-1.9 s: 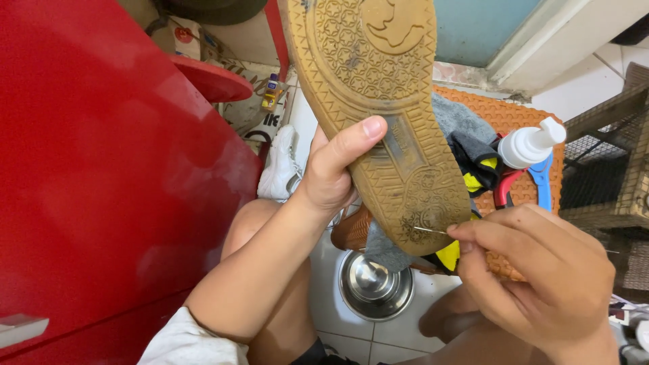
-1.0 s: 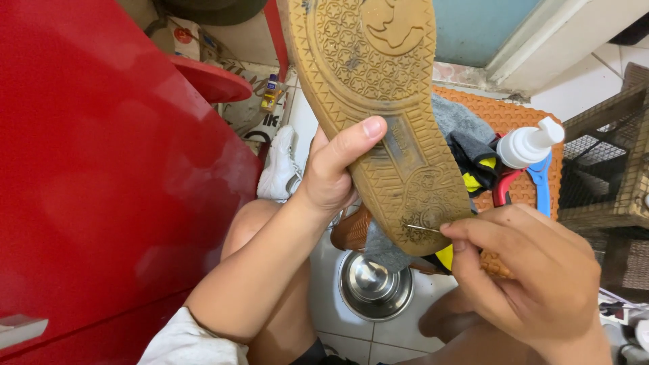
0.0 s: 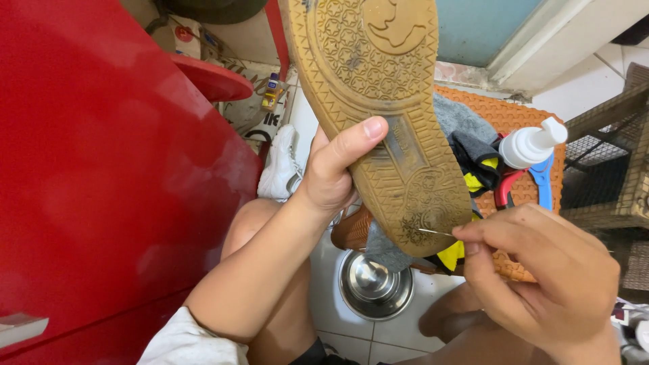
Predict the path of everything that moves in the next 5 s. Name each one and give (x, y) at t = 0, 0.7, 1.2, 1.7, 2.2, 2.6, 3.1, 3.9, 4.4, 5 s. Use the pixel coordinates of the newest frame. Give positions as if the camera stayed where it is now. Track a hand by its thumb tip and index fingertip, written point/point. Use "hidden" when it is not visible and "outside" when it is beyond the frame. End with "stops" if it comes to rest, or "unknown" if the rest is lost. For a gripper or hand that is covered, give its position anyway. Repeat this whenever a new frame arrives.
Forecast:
shoe with tan rubber sole: (382, 105) (382, 104) (382, 103) (381, 104) (382, 103) (380, 101) (372, 99) (387, 126) (394, 133) (393, 132)
thin metal pick tool: (452, 235) (444, 233) (461, 232) (438, 235) (446, 233) (444, 230) (451, 230) (531, 184) (519, 184) (521, 187)
left hand: (378, 123)/(389, 71) (376, 120)/(387, 70) (376, 120)/(386, 69) (375, 119)/(387, 69) (376, 119)/(386, 66) (373, 118)/(383, 68) (366, 117)/(372, 61) (354, 124)/(408, 96) (347, 125)/(396, 98) (318, 129)/(346, 113)
right hand: (472, 231)/(460, 234) (468, 230)/(455, 234) (481, 229)/(471, 231) (458, 233)/(446, 234) (468, 230)/(455, 232) (466, 230)/(454, 231) (466, 234)/(456, 228) (529, 175)/(522, 171) (511, 174)/(504, 172) (514, 172)/(506, 174)

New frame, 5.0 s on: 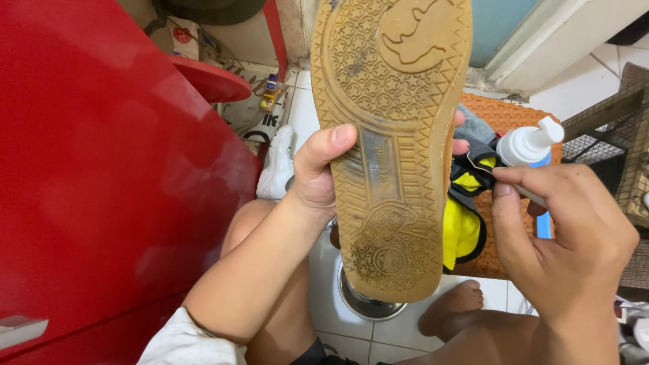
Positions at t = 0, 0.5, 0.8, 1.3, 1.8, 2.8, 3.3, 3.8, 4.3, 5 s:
shoe with tan rubber sole: (390, 133) (391, 132) (392, 133) (394, 136) (395, 138) (386, 131) (393, 138) (401, 142) (369, 117) (385, 93)
thin metal pick tool: (517, 188) (511, 191) (511, 191) (521, 196) (532, 197) (512, 195) (533, 198) (508, 190) (493, 192) (479, 206)
left hand: (316, 130)/(344, 114) (348, 136)/(395, 105) (350, 137)/(397, 106) (357, 139)/(442, 101) (354, 135)/(401, 114) (349, 132)/(397, 106) (353, 131)/(402, 110) (363, 139)/(411, 123) (343, 125)/(385, 94) (354, 140)/(375, 90)
right hand: (511, 173)/(503, 175) (508, 179)/(500, 179) (507, 179)/(498, 182) (515, 179)/(506, 180) (526, 179)/(514, 176) (505, 182)/(492, 181) (487, 180)/(516, 166) (468, 160)/(478, 159) (457, 171)/(464, 162) (394, 224)/(464, 138)

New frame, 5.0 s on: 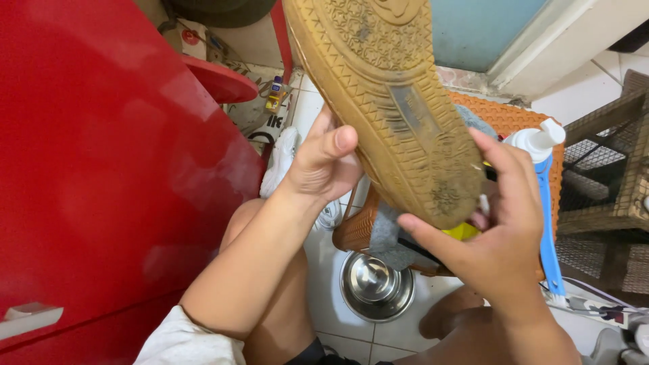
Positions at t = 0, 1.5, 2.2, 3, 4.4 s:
thin metal pick tool: (484, 201) (464, 220) (465, 219) (480, 219) (486, 214)
left hand: (363, 135)/(383, 89) (393, 154)/(408, 105) (394, 153)/(409, 105) stops
right hand: (400, 219)/(469, 135) (476, 228)/(477, 223) (481, 224)/(479, 222) (492, 220)/(489, 219) (506, 213)/(498, 214)

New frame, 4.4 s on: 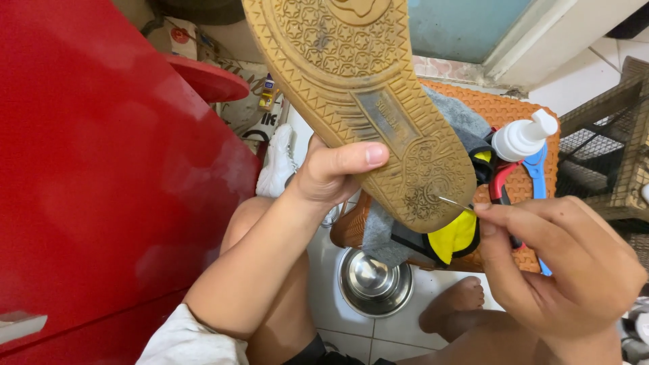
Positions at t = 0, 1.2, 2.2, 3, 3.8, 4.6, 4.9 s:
thin metal pick tool: (473, 209) (471, 209) (477, 220) (495, 221) (480, 222) (460, 212) (462, 214)
right hand: (493, 208)/(485, 209) (493, 207)/(484, 210) (491, 216)/(485, 214) (487, 219)/(497, 213) (473, 216)/(473, 214) (477, 214)/(474, 216) (480, 215)/(472, 217)

